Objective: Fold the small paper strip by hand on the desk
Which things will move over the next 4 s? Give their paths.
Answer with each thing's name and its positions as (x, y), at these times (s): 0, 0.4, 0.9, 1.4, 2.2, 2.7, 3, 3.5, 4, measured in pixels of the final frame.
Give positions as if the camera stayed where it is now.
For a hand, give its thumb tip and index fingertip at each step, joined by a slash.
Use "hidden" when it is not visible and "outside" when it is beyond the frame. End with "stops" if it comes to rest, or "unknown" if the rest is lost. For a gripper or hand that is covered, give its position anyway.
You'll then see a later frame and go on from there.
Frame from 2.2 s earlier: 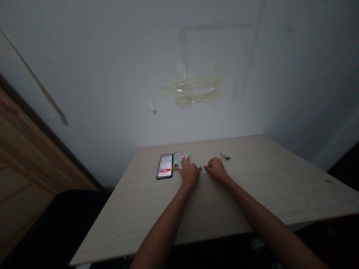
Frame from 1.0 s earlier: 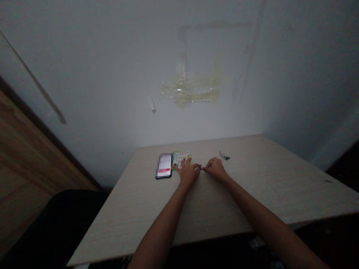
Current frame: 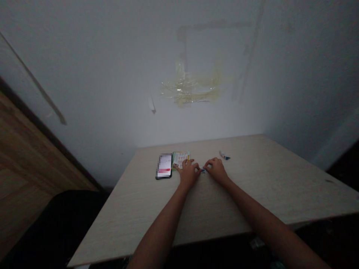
right hand: (204, 167)/(205, 166) (208, 165)/(206, 164) (206, 168)/(207, 165) (206, 167)/(206, 165) (206, 164)/(208, 161) (206, 168)/(206, 165) (206, 170)/(206, 167) (206, 172)/(207, 170) (206, 174)/(208, 171)

